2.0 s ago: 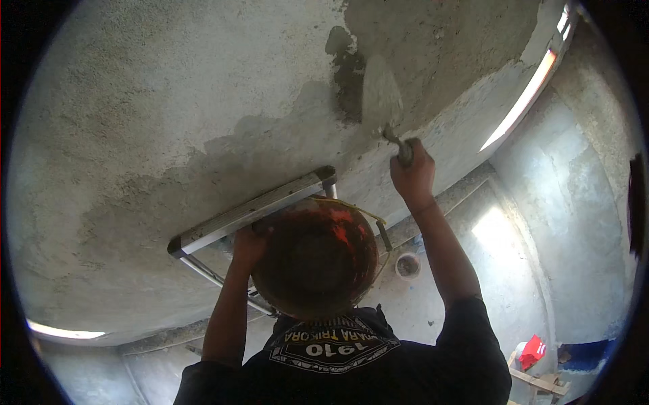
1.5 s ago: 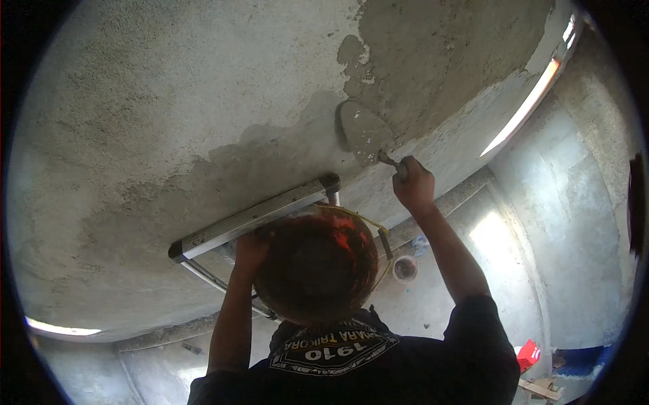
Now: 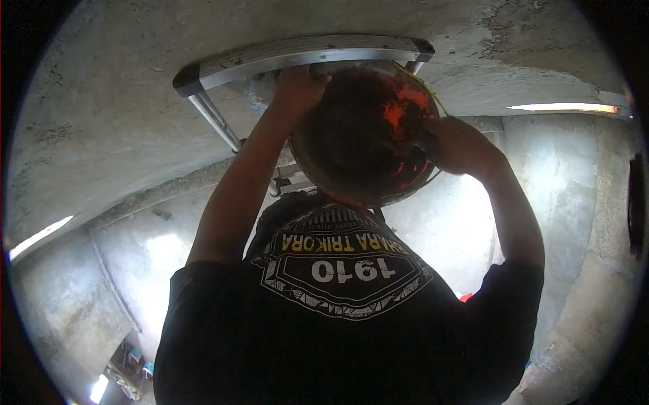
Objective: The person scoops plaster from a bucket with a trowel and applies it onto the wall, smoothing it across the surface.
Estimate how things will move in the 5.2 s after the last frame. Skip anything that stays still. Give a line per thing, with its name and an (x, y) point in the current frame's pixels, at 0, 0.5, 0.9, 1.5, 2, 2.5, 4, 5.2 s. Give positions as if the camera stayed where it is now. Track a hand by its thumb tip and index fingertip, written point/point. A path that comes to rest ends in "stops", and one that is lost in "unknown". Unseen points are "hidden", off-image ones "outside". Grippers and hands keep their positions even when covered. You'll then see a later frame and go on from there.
pointed metal trowel: (406, 148) (386, 155) (379, 149) (413, 141) (479, 105) (509, 28) (479, 26) (506, 25)
right hand: (431, 147)/(429, 140) (409, 158)/(407, 153) (431, 152)/(420, 154) (460, 200)/(430, 182) (461, 184)/(468, 147) (487, 75)/(499, 68) (472, 69)/(479, 61) (484, 65)/(493, 55)

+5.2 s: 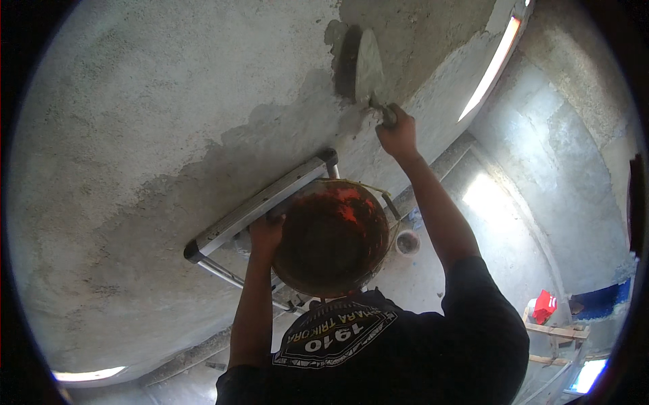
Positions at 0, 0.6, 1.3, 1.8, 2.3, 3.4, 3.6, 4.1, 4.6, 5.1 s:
pointed metal trowel: (371, 79) (362, 92) (351, 88) (365, 93) (339, 91) (348, 58) (312, 106) (334, 95) (338, 82) (347, 41)
right hand: (380, 126)/(382, 112) (381, 133)/(382, 123) (368, 135)/(369, 121) (367, 137)/(368, 125) (359, 138)/(358, 123) (356, 117)/(360, 98) (353, 140)/(353, 122) (361, 138)/(362, 123) (356, 135)/(357, 122) (363, 99)/(367, 81)

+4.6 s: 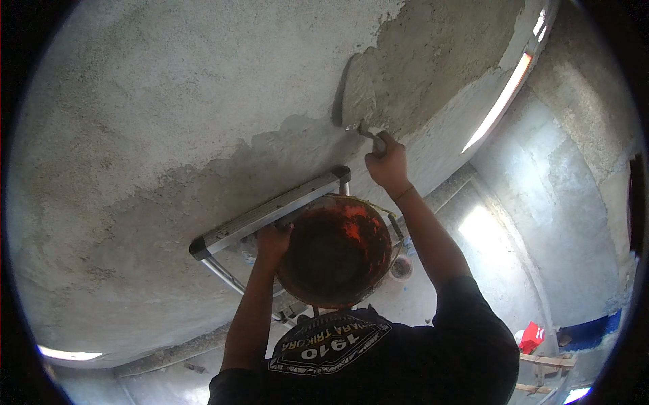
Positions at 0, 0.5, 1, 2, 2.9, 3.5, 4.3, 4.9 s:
pointed metal trowel: (360, 103) (374, 66) (374, 150) (344, 266) (353, 245) (371, 235) (379, 104) (366, 113)
right hand: (371, 155)/(373, 143) (382, 122)/(388, 106) (408, 193)/(408, 179) (361, 262)/(360, 261) (407, 251)/(393, 251) (417, 279)/(389, 268) (386, 170)/(393, 164) (383, 166)/(388, 159)

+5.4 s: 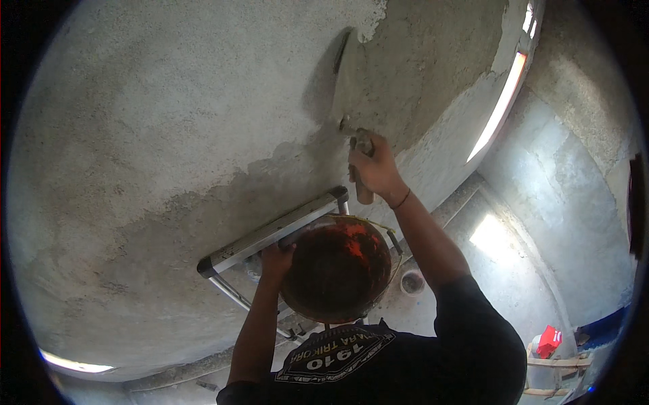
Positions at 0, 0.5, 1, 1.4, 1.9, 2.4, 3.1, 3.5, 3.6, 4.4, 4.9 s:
pointed metal trowel: (349, 101) (369, 70) (355, 116) (343, 78) (359, 88) (363, 265) (350, 283) (347, 284) (346, 281) (421, 144) (364, 82)
right hand: (353, 156)/(351, 151) (373, 127)/(376, 121) (372, 162)/(378, 156) (355, 135)/(359, 126) (362, 142)/(365, 136) (411, 255)/(409, 245) (362, 276)/(365, 270) (367, 276)/(370, 272) (373, 268)/(375, 269) (452, 206)/(428, 183) (371, 142)/(381, 115)

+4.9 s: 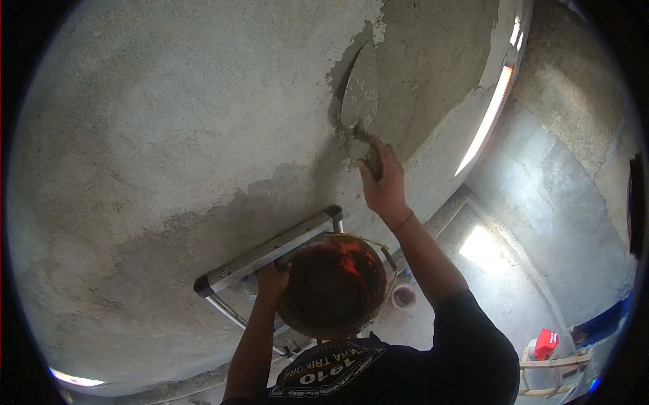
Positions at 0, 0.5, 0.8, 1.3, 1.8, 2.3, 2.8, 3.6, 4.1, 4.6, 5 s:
pointed metal trowel: (359, 104) (362, 134) (358, 101) (378, 76) (368, 110) (322, 176) (364, 287) (341, 297) (349, 295) (363, 272) (362, 244)
right hand: (365, 163)/(375, 137) (366, 192)/(369, 167) (351, 158)/(358, 133) (371, 133)/(383, 108) (371, 169)/(378, 143) (365, 235)/(358, 202) (405, 276)/(388, 271) (354, 297)/(357, 293) (388, 278)/(379, 285) (414, 294)/(388, 298) (407, 293)/(384, 274)

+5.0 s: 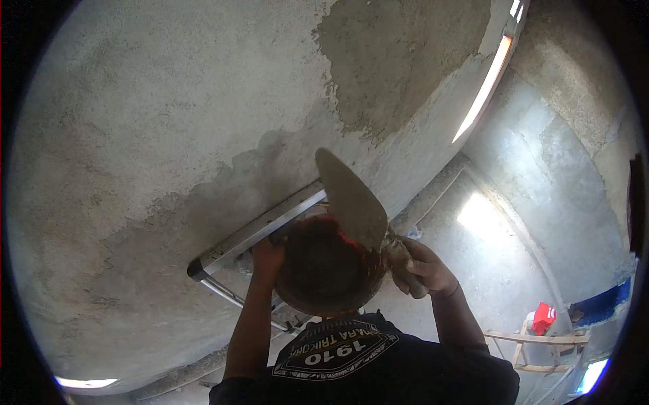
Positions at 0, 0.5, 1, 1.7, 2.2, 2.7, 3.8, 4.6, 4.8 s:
pointed metal trowel: (361, 213) (371, 119) (364, 40) (364, 37) (371, 59) (365, 83) (343, 30) (331, 79) (346, 143)
right hand: (411, 266)/(385, 245) (389, 194)/(396, 157) (370, 111)/(385, 79) (365, 102)/(374, 78) (372, 131)/(385, 100) (369, 147)/(377, 121) (352, 107)/(361, 77) (347, 160)/(357, 124) (382, 208)/(384, 174)

